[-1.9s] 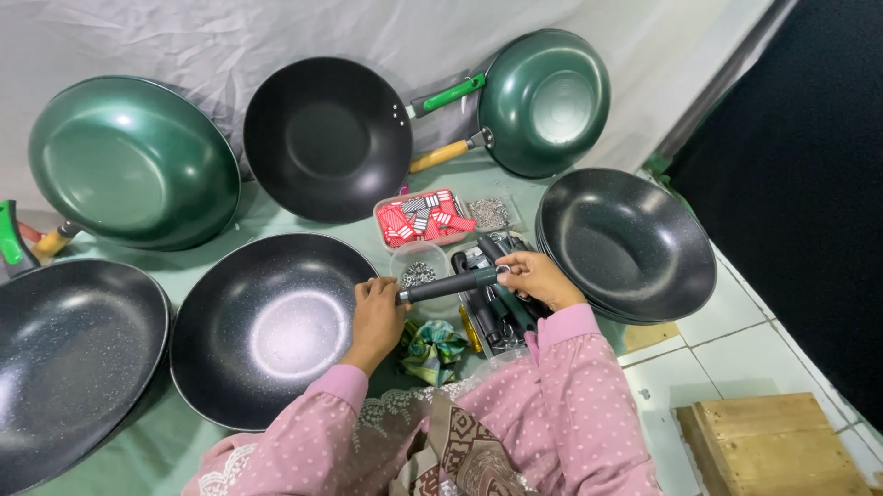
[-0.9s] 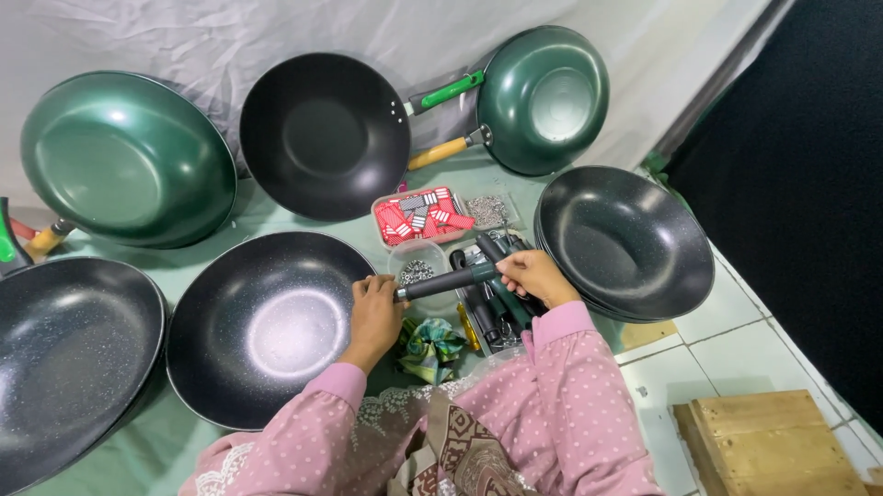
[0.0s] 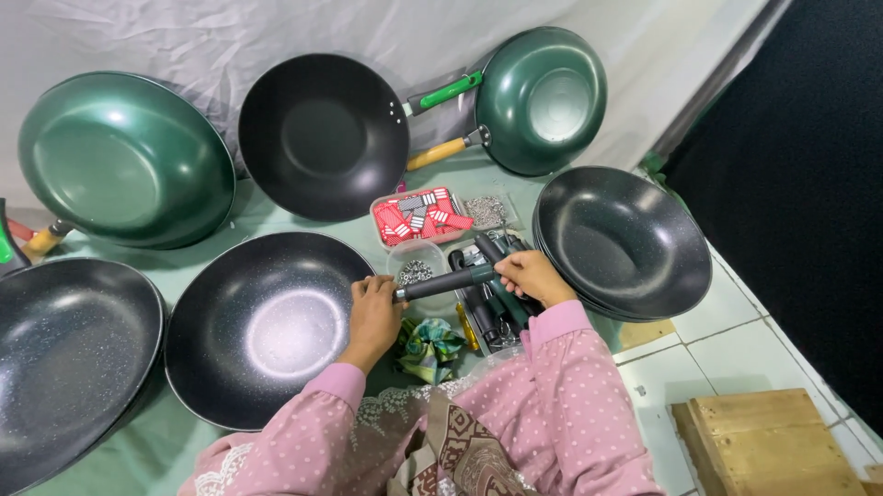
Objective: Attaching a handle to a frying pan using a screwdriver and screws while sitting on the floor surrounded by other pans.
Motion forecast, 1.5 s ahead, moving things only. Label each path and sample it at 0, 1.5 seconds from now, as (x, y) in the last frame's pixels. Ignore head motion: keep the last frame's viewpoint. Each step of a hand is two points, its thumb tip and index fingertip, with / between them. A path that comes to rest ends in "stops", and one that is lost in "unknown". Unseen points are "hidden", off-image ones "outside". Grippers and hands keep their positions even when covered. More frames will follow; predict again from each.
right hand: (502, 269)/(499, 269) (516, 242)/(516, 239)

